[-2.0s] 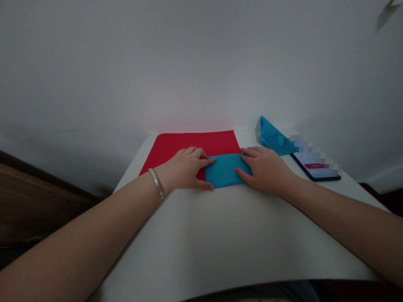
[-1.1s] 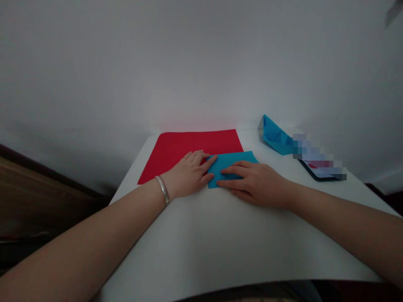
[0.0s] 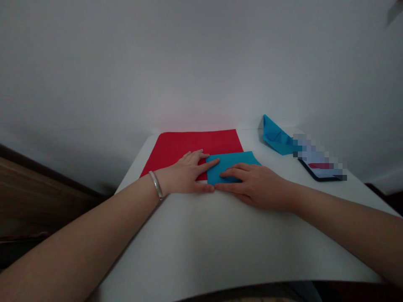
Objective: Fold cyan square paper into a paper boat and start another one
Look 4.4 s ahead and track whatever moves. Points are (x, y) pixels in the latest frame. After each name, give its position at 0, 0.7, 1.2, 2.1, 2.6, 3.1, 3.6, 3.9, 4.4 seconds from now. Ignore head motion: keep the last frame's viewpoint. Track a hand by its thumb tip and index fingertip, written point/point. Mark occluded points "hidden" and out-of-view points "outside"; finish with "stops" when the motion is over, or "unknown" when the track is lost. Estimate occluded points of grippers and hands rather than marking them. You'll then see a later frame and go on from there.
left hand: (214, 188)/(218, 161) (214, 186)/(217, 159) (212, 186)/(215, 159) (212, 187)/(211, 157) (213, 182)/(212, 153) (215, 182)/(213, 153) (212, 181)/(212, 154) (213, 181)/(212, 155) (214, 183)/(215, 146)
right hand: (232, 193)/(216, 187) (240, 193)/(228, 191) (252, 189)/(246, 190) (266, 186)/(265, 184) (237, 198)/(220, 181) (238, 192)/(223, 182) (255, 192)/(257, 194) (250, 179)/(262, 181) (239, 174)/(235, 152)

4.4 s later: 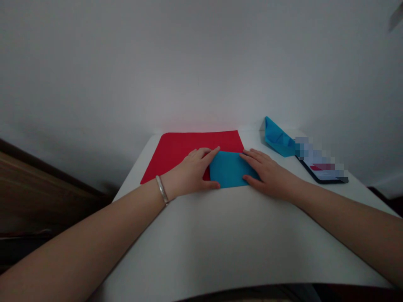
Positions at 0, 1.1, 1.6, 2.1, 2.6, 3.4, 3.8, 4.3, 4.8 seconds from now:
cyan folded paper sheet: (233, 169) (241, 157) (237, 162) (237, 165) (238, 166) (234, 163) (225, 155) (227, 158) (229, 162)
left hand: (219, 185)/(220, 148) (221, 166)/(231, 159) (220, 173)/(230, 162) (229, 189)/(232, 170) (228, 187)/(233, 174) (218, 165)/(214, 166) (204, 148)/(205, 143) (203, 152)/(200, 145) (205, 153)/(189, 135)
right hand: (243, 177)/(240, 155) (265, 152)/(257, 151) (253, 167)/(251, 165) (252, 172)/(250, 175) (254, 173)/(250, 176) (247, 186)/(240, 179) (247, 197)/(234, 171) (252, 204)/(234, 173) (253, 186)/(236, 178)

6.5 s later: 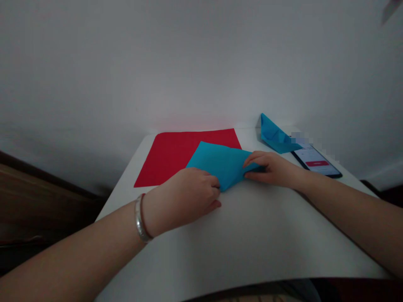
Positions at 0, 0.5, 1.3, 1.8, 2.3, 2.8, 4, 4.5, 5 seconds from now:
left hand: (218, 202)/(215, 199) (223, 197)/(218, 194) (225, 193)/(235, 181) (224, 196)/(236, 183) (225, 198)/(238, 184) (223, 199)/(233, 182) (222, 201)/(232, 189) (222, 196)/(230, 195) (227, 194)/(233, 186)
right hand: (245, 177)/(243, 177) (242, 162)/(249, 164) (242, 159)/(254, 165) (246, 160)/(252, 170) (249, 167)/(263, 166) (242, 159)/(249, 162) (242, 160)/(236, 155) stops

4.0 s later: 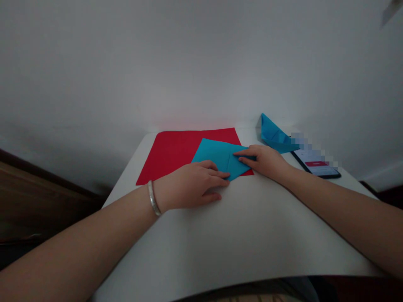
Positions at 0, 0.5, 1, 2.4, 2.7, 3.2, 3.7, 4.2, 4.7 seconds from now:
left hand: (220, 196)/(230, 185) (220, 192)/(227, 191) (224, 189)/(230, 183) (222, 203)/(226, 189) (221, 203)/(226, 189) (219, 199)/(226, 192) (218, 199)/(224, 193) (216, 187)/(222, 183) (216, 187)/(222, 184)
right hand: (239, 158)/(234, 154) (240, 159)/(233, 156) (239, 158)/(231, 154) (246, 190)/(228, 183) (248, 187)/(233, 183) (259, 176)/(250, 176) unknown

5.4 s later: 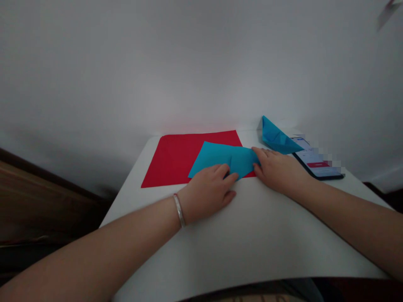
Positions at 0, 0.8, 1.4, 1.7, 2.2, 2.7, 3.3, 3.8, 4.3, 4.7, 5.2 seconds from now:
cyan folded paper sheet: (227, 159) (230, 158) (228, 158) (225, 155) (228, 141) (231, 155) (235, 161) (235, 165) (235, 174) stops
left hand: (234, 192)/(236, 180) (239, 182)/(237, 166) (241, 184)/(237, 165) (233, 170)/(234, 163) (215, 148)/(205, 133) (217, 152)/(198, 131) (219, 157)/(221, 150) (223, 161)/(223, 155) (222, 167)/(221, 161) (228, 179)/(232, 167) (229, 180)/(232, 166)
right hand: (255, 163)/(255, 149) (248, 173)/(247, 149) (254, 165)/(245, 157) (256, 160)/(248, 146) (252, 162)/(255, 133) (258, 150)/(259, 133) (258, 165)/(248, 155) (255, 169)/(244, 169) (254, 181)/(242, 182) (255, 180)/(243, 179) (256, 186)/(243, 183)

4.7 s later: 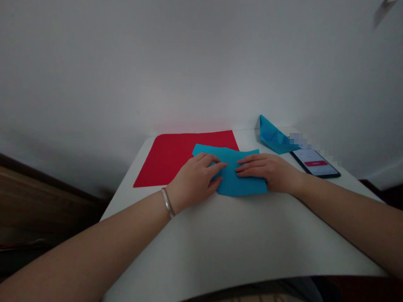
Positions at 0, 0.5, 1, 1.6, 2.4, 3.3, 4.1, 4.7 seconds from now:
left hand: (221, 178)/(226, 165) (223, 179)/(226, 164) (224, 189)/(228, 165) (227, 198)/(228, 166) (225, 189)/(227, 187) (225, 192)/(232, 192) (224, 190)/(237, 182) (224, 194)/(234, 195)
right hand: (249, 179)/(237, 178) (250, 186)/(237, 182) (251, 184)/(241, 183) (245, 173)/(252, 175) (243, 163)/(247, 165) (241, 165)/(240, 160) (241, 165)/(235, 157) (242, 166)/(236, 162)

